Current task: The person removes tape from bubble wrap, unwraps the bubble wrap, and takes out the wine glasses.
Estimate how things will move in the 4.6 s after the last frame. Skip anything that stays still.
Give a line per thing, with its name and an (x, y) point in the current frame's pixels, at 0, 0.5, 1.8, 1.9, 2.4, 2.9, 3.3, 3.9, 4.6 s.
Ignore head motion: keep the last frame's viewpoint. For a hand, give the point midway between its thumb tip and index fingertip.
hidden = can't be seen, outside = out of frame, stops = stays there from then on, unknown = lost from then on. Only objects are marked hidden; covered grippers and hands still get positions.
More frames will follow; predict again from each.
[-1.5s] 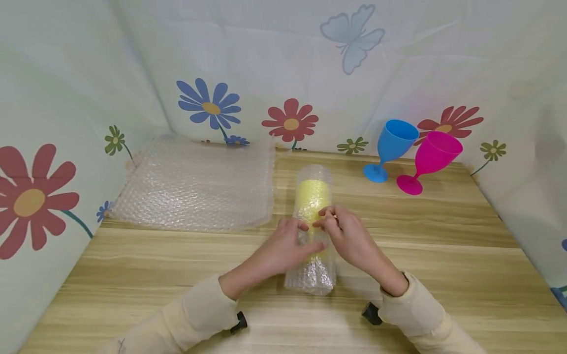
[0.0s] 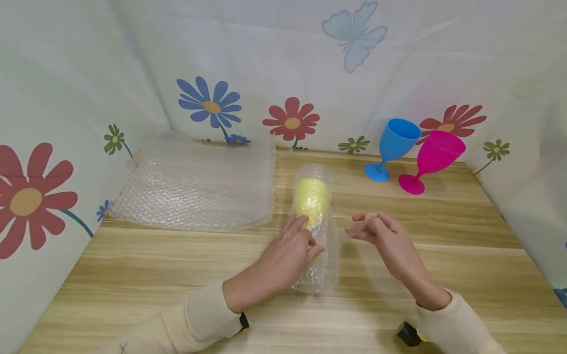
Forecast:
strip of clear tape: (345, 231) (372, 245) hidden hidden hidden hidden hidden hidden hidden
strip of clear tape: hidden hidden hidden hidden hidden hidden hidden (315, 192) (328, 192)
left hand: (312, 246) (309, 244) (310, 242) (311, 239) (315, 222) stops
right hand: (355, 222) (372, 239) (329, 232) (329, 228) (323, 214) (329, 207) (325, 199) (312, 195) (325, 188)

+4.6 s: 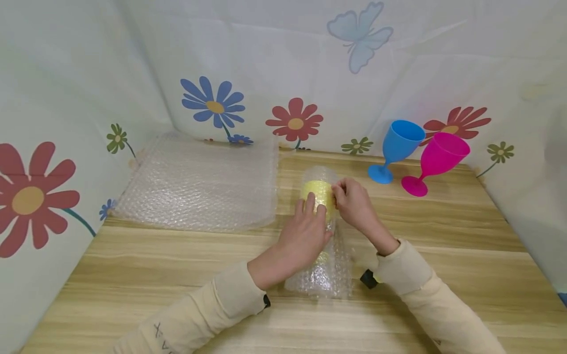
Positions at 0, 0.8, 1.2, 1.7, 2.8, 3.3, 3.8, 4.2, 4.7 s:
strip of clear tape: (331, 193) (329, 199) (329, 202) (342, 204) (354, 205) hidden hidden hidden hidden
left hand: (320, 222) (319, 213) (313, 209) (310, 210) (308, 213) (315, 209) (315, 209) (322, 216) (307, 209)
right hand: (328, 189) (331, 188) (337, 190) (350, 192) (323, 238) (333, 224) (336, 225) (334, 226) (343, 235)

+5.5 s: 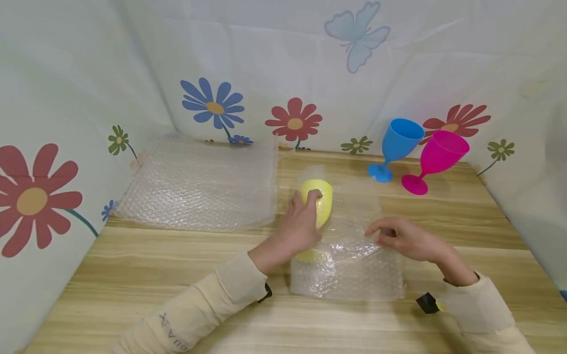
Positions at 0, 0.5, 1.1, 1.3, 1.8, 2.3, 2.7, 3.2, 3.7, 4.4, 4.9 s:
clear bubble wrap sheet: (343, 238) (352, 240) (354, 240) (355, 240) (359, 238) (364, 238) (365, 236) (371, 234) (372, 235) (368, 232) (368, 233)
right hand: (362, 237) (377, 239) (379, 239) (380, 239) (390, 235) (401, 235) (403, 235) (411, 233) (412, 235) (410, 247) (385, 248)

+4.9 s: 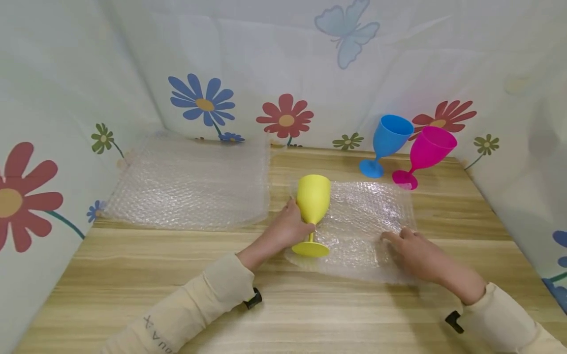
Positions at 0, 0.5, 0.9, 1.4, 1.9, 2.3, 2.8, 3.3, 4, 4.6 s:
yellow plastic wine glass: (313, 206) (311, 207) (311, 207) (311, 207) (309, 206) (307, 207) (307, 206) (310, 206) (319, 209) (333, 199)
clear bubble wrap sheet: (360, 229) (358, 227) (360, 231) (361, 232) (359, 235) (358, 236) (361, 237) (361, 235) (360, 241) (361, 240)
left hand: (298, 212) (296, 212) (295, 212) (295, 212) (294, 214) (292, 223) (285, 220) (293, 233) (291, 248) (290, 252)
right hand: (377, 243) (356, 244) (344, 238) (328, 232) (315, 225) (305, 216) (298, 212) (299, 218) (313, 219) (324, 213)

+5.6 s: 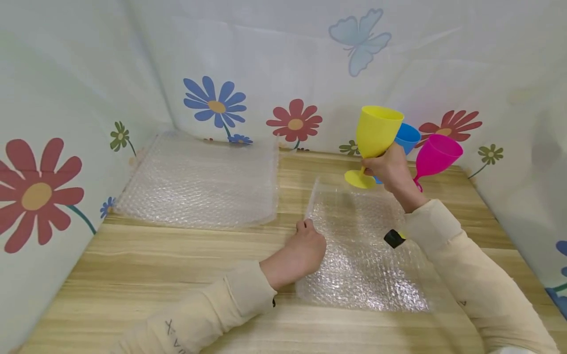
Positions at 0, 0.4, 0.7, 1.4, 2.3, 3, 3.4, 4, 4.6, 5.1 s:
yellow plastic wine glass: (375, 140) (377, 130) (369, 132) (353, 140) stops
clear bubble wrap sheet: (369, 244) (370, 244) (368, 245) (365, 244) (365, 245) (364, 245) (358, 249) (330, 252) (305, 243) (275, 219)
left hand: (306, 249) (306, 250) (305, 252) (304, 253) (304, 254) (299, 246) (295, 241) (285, 221) (269, 205) (232, 182)
right hand: (357, 157) (361, 143) (355, 145) (343, 151) (341, 153) stops

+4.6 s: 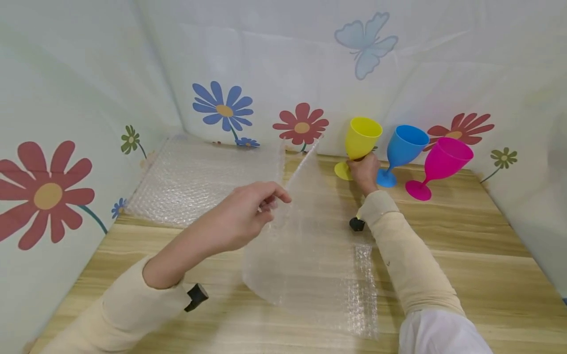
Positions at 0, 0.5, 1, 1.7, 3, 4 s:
clear bubble wrap sheet: (312, 248) (281, 223) (253, 185) (212, 171) (209, 183) (210, 185)
left hand: (276, 209) (239, 186) (178, 160) (152, 158) (161, 167) (158, 163)

